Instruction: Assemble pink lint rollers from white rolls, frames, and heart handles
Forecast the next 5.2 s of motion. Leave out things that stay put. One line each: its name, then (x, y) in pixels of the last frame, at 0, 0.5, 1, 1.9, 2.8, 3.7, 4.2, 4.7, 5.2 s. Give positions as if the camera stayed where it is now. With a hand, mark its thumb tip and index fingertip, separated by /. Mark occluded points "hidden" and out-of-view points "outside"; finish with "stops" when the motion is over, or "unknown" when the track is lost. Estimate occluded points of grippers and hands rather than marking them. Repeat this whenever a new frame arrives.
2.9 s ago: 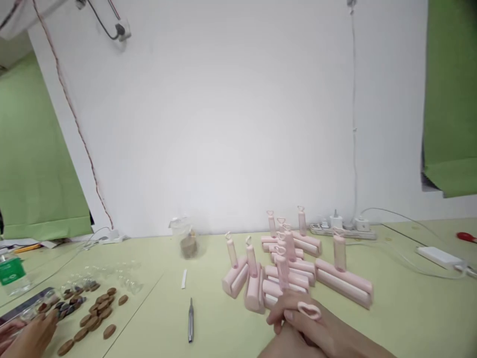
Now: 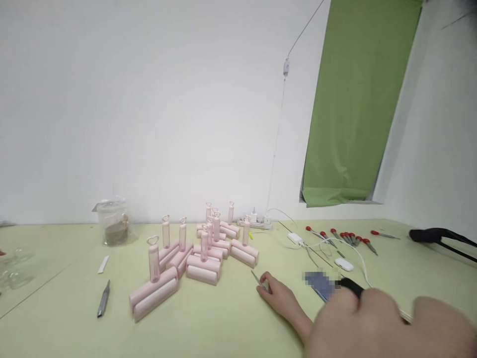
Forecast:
white lint roll: (156, 299) (156, 299) (156, 299) (162, 271) (163, 264) (163, 276) (222, 259) (183, 286) (172, 276)
pink roller frame: (153, 287) (153, 287) (153, 287) (161, 261) (161, 256) (170, 259) (229, 255) (194, 285) (183, 274)
translucent pink handle tube: (154, 265) (154, 265) (154, 265) (160, 245) (161, 242) (213, 244) (253, 246) (217, 277) (205, 266)
pink heart-loop cap: (153, 243) (153, 243) (153, 243) (159, 228) (160, 225) (221, 230) (273, 235) (243, 273) (228, 261)
clear pink roller cover: (157, 306) (157, 306) (157, 306) (162, 276) (164, 269) (160, 283) (196, 287) (197, 286) (198, 285)
white lint roll: (202, 273) (202, 273) (202, 273) (199, 273) (199, 251) stops
slim metal file: hidden (258, 285) (277, 280) stops

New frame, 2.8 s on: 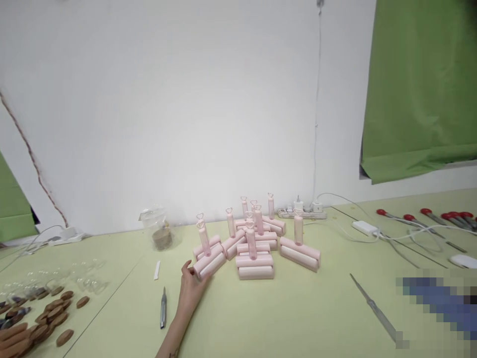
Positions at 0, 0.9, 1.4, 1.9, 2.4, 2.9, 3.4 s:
white lint roll: (212, 266) (216, 284) (281, 266) (240, 300) (225, 286) (221, 284) (226, 289)
pink roller frame: (209, 258) (220, 266) (289, 262) (253, 300) (238, 285) (232, 283) (237, 287)
translucent pink handle tube: (205, 244) (264, 248) (326, 252) (283, 295) (262, 278) (255, 269) (262, 276)
pink heart-loop cap: (201, 228) (266, 231) (360, 236) (322, 294) (291, 274) (283, 261) (289, 272)
clear pink roller cover: (214, 271) (215, 293) (253, 296) (256, 298) stops
slim metal file: (376, 309) (376, 309) (376, 309) (376, 309) (361, 292) (295, 272) (302, 282)
left hand: (208, 271)/(192, 261) (206, 266)/(211, 260) (243, 298)/(233, 270) (252, 303)/(264, 301) (240, 289)/(244, 285) (235, 286)/(239, 284) (238, 291)/(242, 285)

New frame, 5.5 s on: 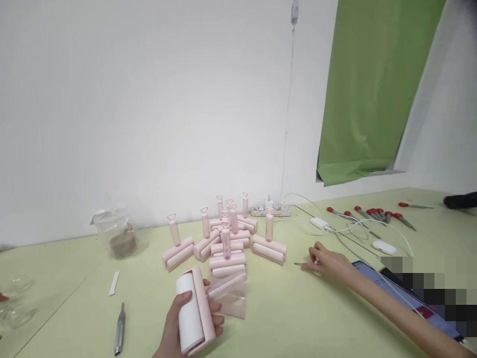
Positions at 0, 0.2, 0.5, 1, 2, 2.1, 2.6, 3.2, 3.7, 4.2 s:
white lint roll: (189, 313) (192, 312) (190, 312) (199, 336) (190, 323) (196, 319) (181, 293) (185, 294) (184, 305) (211, 320)
pink roller frame: (204, 307) (205, 304) (202, 305) (212, 327) (205, 321) (209, 314) (186, 298) (190, 287) (195, 299) (227, 316)
translucent pink handle tube: (227, 284) (226, 277) (225, 275) (238, 294) (298, 262) (301, 263) (296, 259) stops
pink heart-loop cap: (312, 260) (324, 262) stops
slim metal file: (306, 264) (318, 259) (337, 251) (246, 293) (293, 253) (300, 252) (215, 298) (208, 283) (205, 289) (231, 279)
left hand: (197, 289)/(210, 285) (195, 291)/(207, 275) (194, 293)/(208, 274) (200, 321)/(223, 294) (202, 300)/(208, 300) (202, 295)/(202, 290) (197, 285)/(189, 266) (198, 287)/(194, 276) (200, 285)/(193, 279) (216, 281)/(212, 279)
right hand: (305, 264)/(315, 263) (314, 261)/(326, 259) (331, 254)/(338, 248) (242, 277)/(235, 294) (308, 261)/(298, 255) (309, 262)/(299, 252) (223, 293)/(214, 295) (217, 287)/(203, 273) (210, 296)/(198, 271) (221, 280)/(217, 272)

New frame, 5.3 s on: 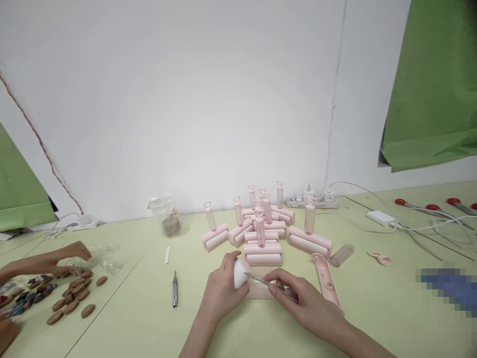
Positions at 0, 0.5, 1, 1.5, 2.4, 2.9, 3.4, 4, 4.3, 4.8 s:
white lint roll: (239, 275) (239, 275) (236, 276) (245, 270) (248, 269) (256, 288) (223, 261) (216, 261) stops
clear pink roller cover: (259, 287) (259, 287) (259, 287) (259, 287) (259, 287) (263, 299) (228, 269) (218, 271) stops
white lint roll: (264, 259) (264, 259) (264, 259) (264, 259) (264, 259) (264, 259) (264, 259) (271, 280) (269, 305) hidden
pink roller frame: (263, 248) (263, 248) (263, 248) (263, 248) (263, 248) (263, 248) (263, 248) (263, 279) (262, 307) (273, 322)
translucent pink handle tube: (261, 233) (261, 233) (261, 233) (261, 233) (261, 233) (261, 233) (261, 233) (264, 247) (274, 265) (303, 286)
pink heart-loop cap: (259, 214) (259, 214) (259, 214) (259, 214) (259, 214) (259, 214) (259, 214) (261, 227) (281, 251) (325, 286)
clear pink roller cover: (264, 264) (264, 264) (264, 264) (264, 264) (264, 264) (264, 264) (264, 264) (267, 289) hidden hidden
slim metal file: (268, 284) (268, 283) (273, 282) (267, 245) (302, 227) (311, 265) (308, 264) (306, 262) (307, 266) (317, 283)
round pink end plug: (244, 266) (244, 266) (245, 268) (265, 291) (265, 291) hidden hidden hidden hidden hidden
left hand: (238, 282)/(241, 259) (234, 282)/(240, 257) (226, 285)/(236, 256) (253, 276)/(249, 257) (253, 276)/(253, 252) (261, 306)/(261, 271) (225, 269)/(228, 247) (266, 253)/(265, 252) (270, 275)/(274, 273) (294, 295)/(297, 301)
right hand: (271, 284)/(266, 287) (272, 285)/(268, 291) (276, 278)/(274, 286) (269, 246)/(268, 246) (303, 221)/(289, 227) (308, 265)/(310, 272) unknown

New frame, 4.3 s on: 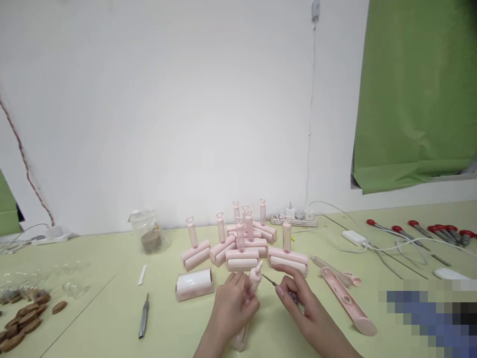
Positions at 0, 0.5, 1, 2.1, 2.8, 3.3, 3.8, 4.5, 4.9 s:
white lint roll: (244, 333) hidden hidden (250, 318) (267, 329) (264, 269) (252, 314) (256, 332) (256, 317)
pink roller frame: (237, 336) (247, 353) hidden (239, 322) (276, 316) (274, 261) (264, 311) (269, 331) (270, 313)
translucent pink handle tube: (251, 287) (275, 311) (284, 315) (229, 277) (278, 288) (299, 257) (285, 286) (296, 306) (296, 291)
pink heart-loop cap: (257, 271) (294, 310) hidden hidden (342, 268) stops
clear pink roller cover: hidden hidden hidden (242, 345) (261, 339) (249, 289) (233, 287) stops
slim metal file: (281, 288) (289, 307) (300, 318) hidden (292, 277) (329, 261) (321, 281) (310, 313) (311, 296)
left hand: (248, 298)/(252, 296) (270, 320)/(272, 327) (272, 326)/(281, 333) (247, 273)/(251, 280) (259, 328)/(249, 272) (250, 302)/(235, 269) (261, 289)/(261, 287) (267, 304)/(271, 323) (265, 292)/(257, 281)
right hand: (281, 288)/(275, 270) (279, 307)/(281, 298) (302, 314)/(302, 326) (329, 254)/(339, 255) (278, 282)/(272, 278) (311, 250)/(299, 249) (272, 285)/(272, 286) (276, 300)/(288, 313) (278, 284)/(280, 294)

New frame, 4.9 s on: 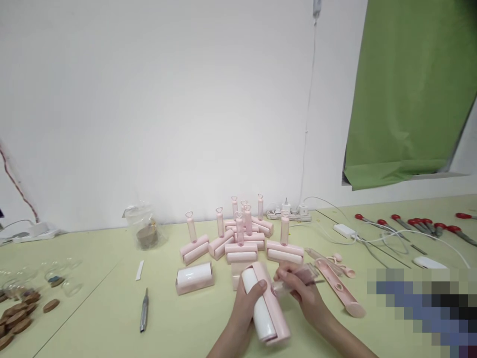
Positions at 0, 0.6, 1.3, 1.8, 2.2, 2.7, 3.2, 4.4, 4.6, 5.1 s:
white lint roll: (258, 305) (267, 324) (245, 304) (248, 305) (244, 286) (256, 294) (255, 295) (269, 333) (266, 330) (237, 300)
pink roller frame: (271, 301) (279, 311) (258, 303) (259, 307) (253, 277) (262, 282) (266, 286) (288, 327) (286, 328) (299, 285)
translucent pink handle tube: (297, 279) (290, 286) (353, 261) (349, 267) (345, 273) stops
slim metal file: (309, 283) hidden hidden hidden (266, 282) hidden hidden (284, 280) (285, 279) (310, 249)
left hand: (266, 282)/(257, 272) (278, 314)/(264, 292) (252, 283)/(249, 280) (260, 288)/(255, 281) (251, 283)/(249, 272) (256, 299)/(256, 279) (260, 300)/(260, 282) (275, 305)/(270, 296) (276, 301)/(270, 293) (238, 271)/(238, 277)
right hand: (278, 274)/(280, 284) (282, 275)/(290, 289) (339, 255)/(355, 263) (298, 254)/(301, 261) (270, 284)/(275, 290) (270, 295)/(272, 303) (269, 302)/(260, 272) (274, 300)/(280, 299) (272, 296)/(282, 297) (304, 252)/(308, 263)

